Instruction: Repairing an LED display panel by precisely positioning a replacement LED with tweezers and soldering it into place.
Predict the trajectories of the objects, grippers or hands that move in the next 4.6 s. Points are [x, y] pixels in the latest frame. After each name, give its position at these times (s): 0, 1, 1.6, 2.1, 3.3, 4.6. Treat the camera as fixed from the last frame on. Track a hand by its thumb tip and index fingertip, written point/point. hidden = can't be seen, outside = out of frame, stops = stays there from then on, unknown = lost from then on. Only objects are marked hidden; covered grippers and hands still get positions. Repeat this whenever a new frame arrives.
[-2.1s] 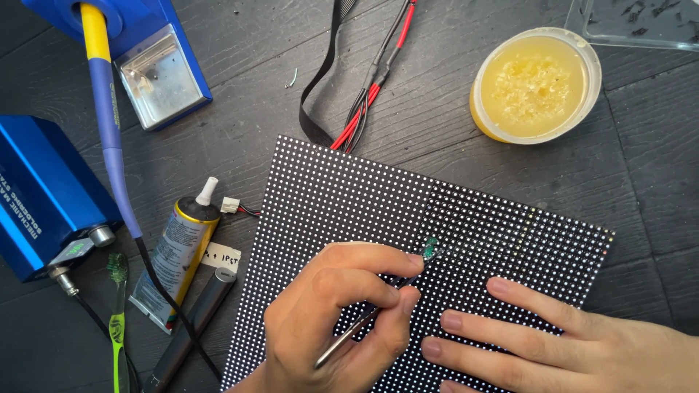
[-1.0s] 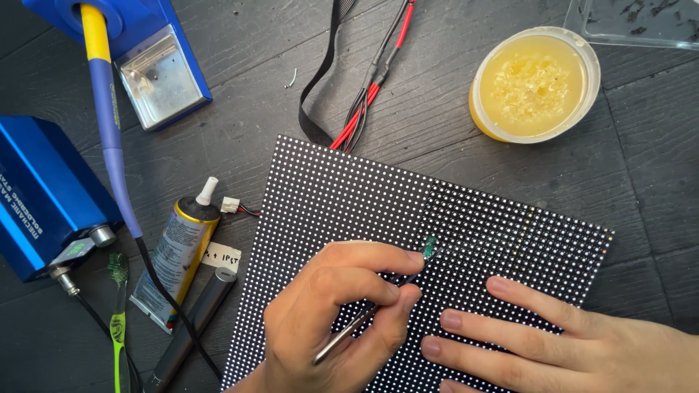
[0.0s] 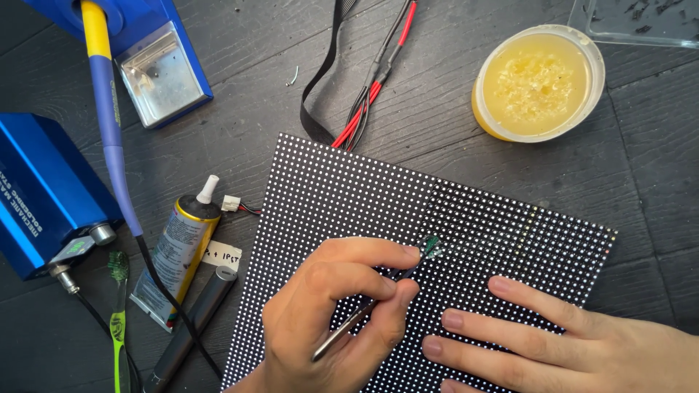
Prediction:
metal tweezers: [367, 308] [373, 314] [375, 317] [374, 315] [374, 317] [366, 326]
left hand: [409, 282]/[390, 293] [411, 291]/[397, 298] [414, 294]/[399, 299] [414, 291]/[400, 300] [416, 292]/[402, 300] [407, 295]/[389, 308]

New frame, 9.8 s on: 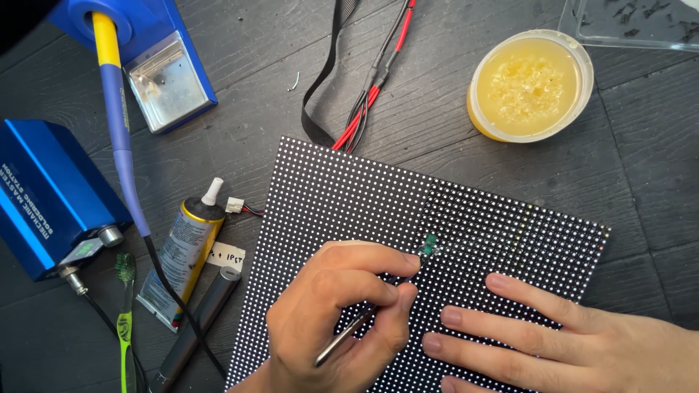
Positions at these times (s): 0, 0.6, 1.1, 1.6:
left hand: [411, 285]/[393, 299] [410, 283]/[392, 297] [405, 279]/[392, 295] [393, 288]/[372, 289]

